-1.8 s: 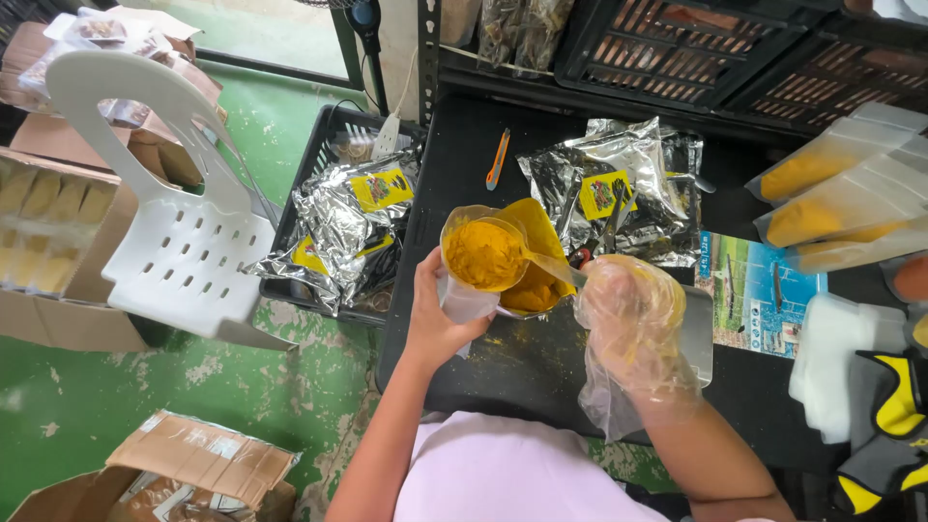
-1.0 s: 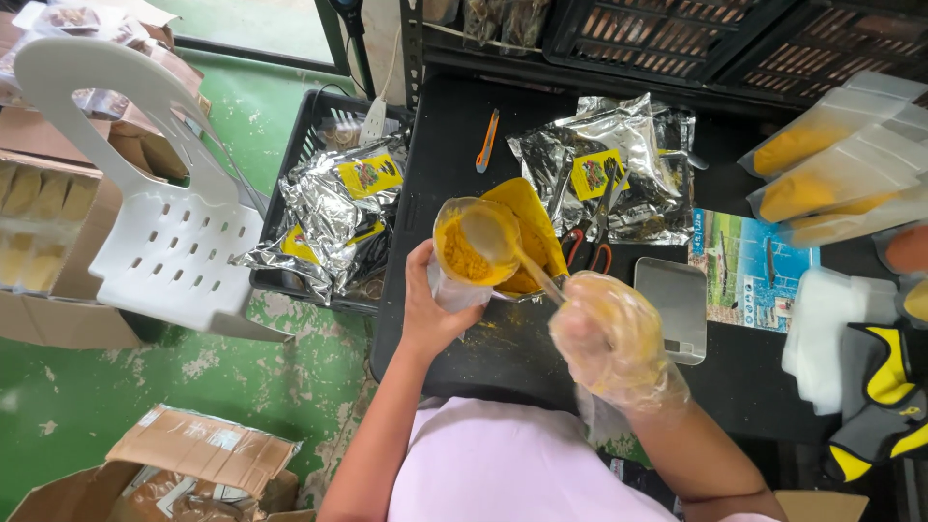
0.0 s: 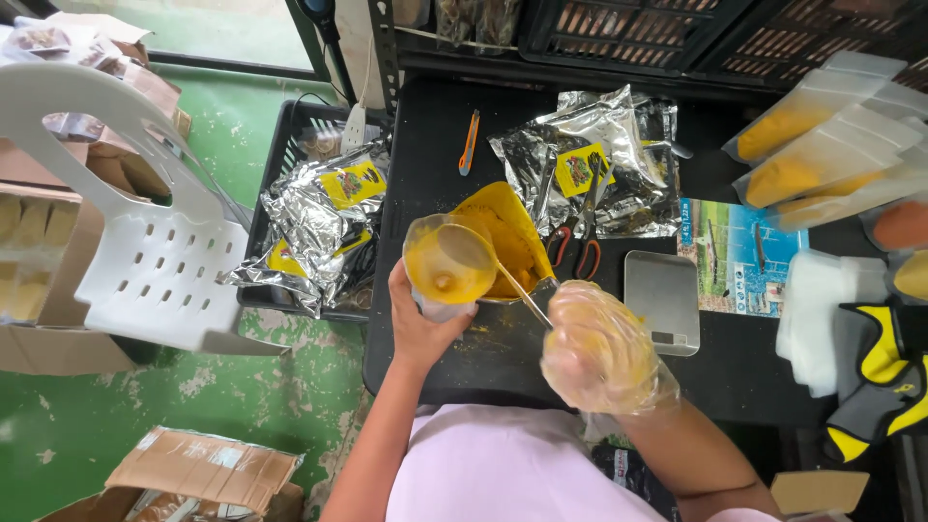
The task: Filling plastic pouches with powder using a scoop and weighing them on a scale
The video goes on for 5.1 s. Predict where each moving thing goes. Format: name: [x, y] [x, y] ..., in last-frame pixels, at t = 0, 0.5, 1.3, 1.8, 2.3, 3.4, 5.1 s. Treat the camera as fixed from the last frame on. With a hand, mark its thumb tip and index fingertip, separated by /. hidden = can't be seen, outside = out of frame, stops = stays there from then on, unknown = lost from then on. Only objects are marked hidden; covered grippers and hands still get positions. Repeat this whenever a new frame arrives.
large metal spoon: [502, 271] [532, 277] [533, 260] [541, 249] [539, 227] [513, 264] [607, 241]
translucent plastic funnel: [450, 260] [416, 247] [421, 253] [418, 258] [459, 247] [464, 260] [459, 288]
clear plastic pouch: [438, 304] [416, 296] [416, 303] [400, 304] [425, 285] [447, 303] [440, 327]
left hand: [472, 310]/[410, 261] [434, 292]/[383, 251] [433, 304]/[387, 249] [416, 311]/[371, 242] [438, 310]/[407, 224] [466, 313]/[423, 237] [472, 321]/[428, 280]
right hand: [559, 323]/[562, 333] [543, 290]/[555, 300] [620, 240]/[607, 278] [641, 230]/[638, 274] [667, 197]/[665, 255] [605, 278]/[591, 264] [808, 298]/[737, 328]

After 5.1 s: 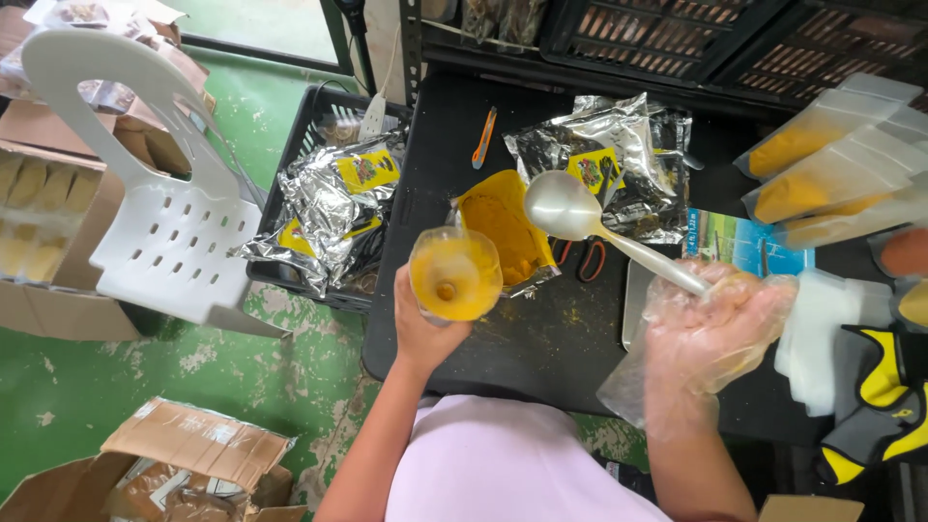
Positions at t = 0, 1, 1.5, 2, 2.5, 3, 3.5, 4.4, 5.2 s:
large metal spoon: [602, 233] [897, 370] outside [727, 267] [513, 237] [518, 249] [543, 249] [915, 308] [909, 331]
translucent plastic funnel: [455, 273] [771, 284] [800, 280] stops
clear plastic pouch: [435, 312] [718, 302] [708, 292] stops
left hand: [466, 309]/[426, 263] [739, 318]/[735, 256] [734, 328]/[703, 253] [573, 271]/[569, 242] [441, 238]/[426, 203] [416, 230]/[419, 196] [404, 249]/[412, 212] [650, 306]/[645, 290] [690, 305]/[683, 296]
right hand: [791, 297]/[721, 326] outside outside [885, 324]/[842, 370] [553, 250]/[538, 288] [597, 258]/[584, 296] [639, 267]/[633, 310] outside outside

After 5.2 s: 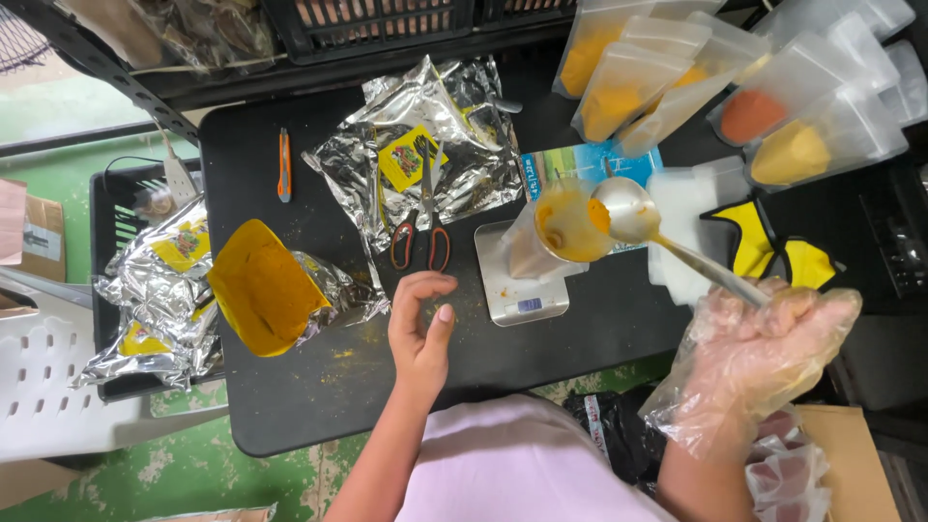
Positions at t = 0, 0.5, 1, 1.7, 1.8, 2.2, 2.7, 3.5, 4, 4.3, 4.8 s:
large metal spoon: [666, 244] [663, 250] [644, 237] [426, 270] [347, 285] [254, 301] [285, 294] [527, 246] [660, 243] [662, 236] [683, 240]
left hand: [445, 303]/[451, 289] [416, 314]/[426, 302] [363, 333]/[376, 320] [223, 372]/[253, 356] [198, 370]/[223, 350] [209, 362]/[211, 329] [197, 360]/[198, 331] [337, 340]/[355, 332] [449, 313]/[460, 307] [462, 309]/[473, 303] [458, 305]/[469, 298]
right hand: [856, 303]/[779, 334] [841, 344]/[770, 353] [729, 343]/[700, 318] [541, 337]/[528, 352] [445, 329]/[443, 347] [277, 297]/[288, 333] [363, 309]/[357, 356] [683, 295]/[644, 334] [794, 325]/[738, 341] [816, 315]/[753, 329] [880, 309]/[805, 338]

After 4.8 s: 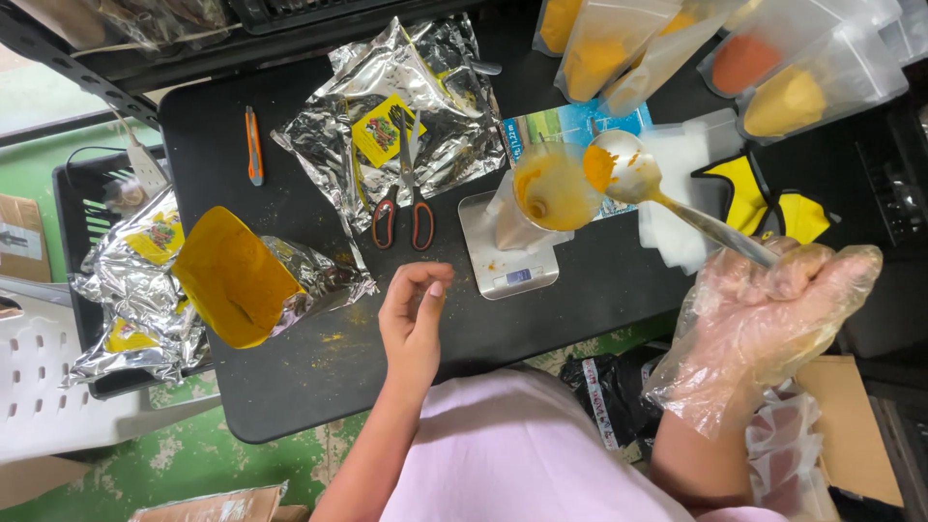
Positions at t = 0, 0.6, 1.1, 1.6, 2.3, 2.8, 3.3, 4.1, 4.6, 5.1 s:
large metal spoon: [666, 202] [603, 224] [307, 263] [519, 229] [429, 240] [236, 296] [257, 291] [633, 226] [639, 217] [648, 206]
left hand: [436, 284]/[448, 276] [367, 299]/[381, 292] [333, 355]/[341, 342] [359, 347]/[374, 337] [355, 361]/[368, 345] [285, 416]/[297, 382] [292, 413]/[307, 379] [472, 369]/[484, 344] [491, 354]/[500, 329] [463, 351]/[474, 326]
right hand: [871, 263]/[793, 297] [800, 300]/[726, 332] [434, 249]/[422, 311] [644, 332]/[598, 350] [490, 317]/[528, 343] [267, 287]/[287, 326] [353, 283]/[357, 329] [739, 309]/[693, 333] [795, 295]/[723, 304] [789, 283]/[739, 306]

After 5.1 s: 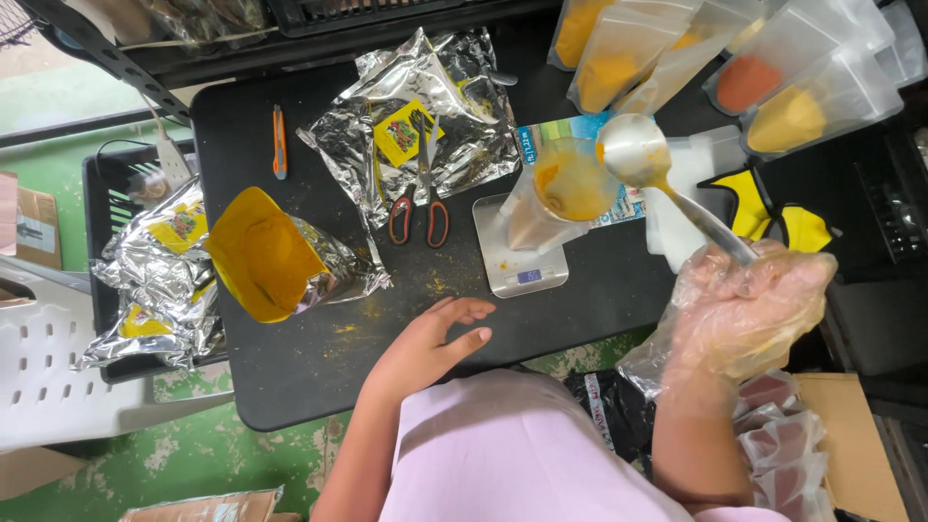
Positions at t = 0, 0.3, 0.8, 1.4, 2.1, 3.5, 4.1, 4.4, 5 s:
large metal spoon: [668, 191] [632, 201] [467, 212] [252, 258] [396, 232] [662, 191] [636, 176] [590, 155] [532, 163]
left hand: [484, 332]/[493, 311] [453, 335]/[465, 315] [376, 341]/[396, 315] [299, 383]/[315, 357] [355, 364]/[376, 341] [501, 317]/[504, 297] [477, 336]/[479, 312] [495, 317]/[500, 298] [465, 311]/[471, 289]
right hand: [806, 261]/[757, 286] [697, 310]/[683, 274] [595, 280]/[569, 306] [268, 258]/[276, 276] [521, 246]/[501, 293] [827, 218]/[782, 265] [817, 202]/[763, 246] [764, 170]/[723, 219] [670, 168]/[663, 212]

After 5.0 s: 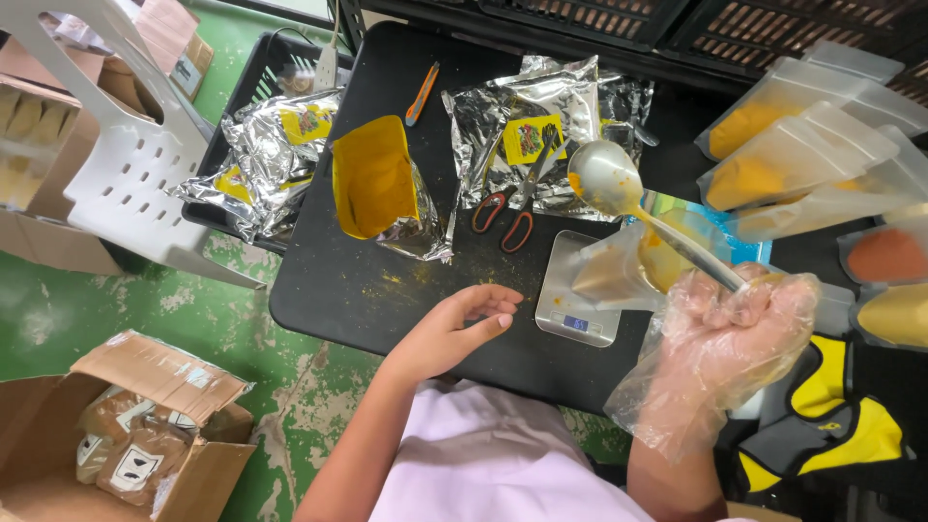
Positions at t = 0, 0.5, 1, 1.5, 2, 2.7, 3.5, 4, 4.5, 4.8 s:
large metal spoon: [647, 219] [531, 192] [448, 169] [399, 166] [494, 193] [778, 338] [742, 318] [710, 315] [802, 373] [860, 385]
left hand: [508, 318]/[522, 302] [465, 299]/[476, 282] [381, 292]/[402, 279] [300, 291]/[324, 273] [426, 302]/[442, 286] [549, 305]/[566, 301] [588, 294]/[606, 284] [643, 313]/[652, 202] [660, 308]/[654, 187] [670, 309]/[647, 177]
right hand: [781, 289]/[751, 327] [644, 225]/[638, 276] [550, 194]/[538, 233] [494, 182]/[501, 215] [611, 234]/[610, 272] [902, 470]/[850, 489] [838, 438]/[775, 430] [762, 403]/[738, 394] outside outside

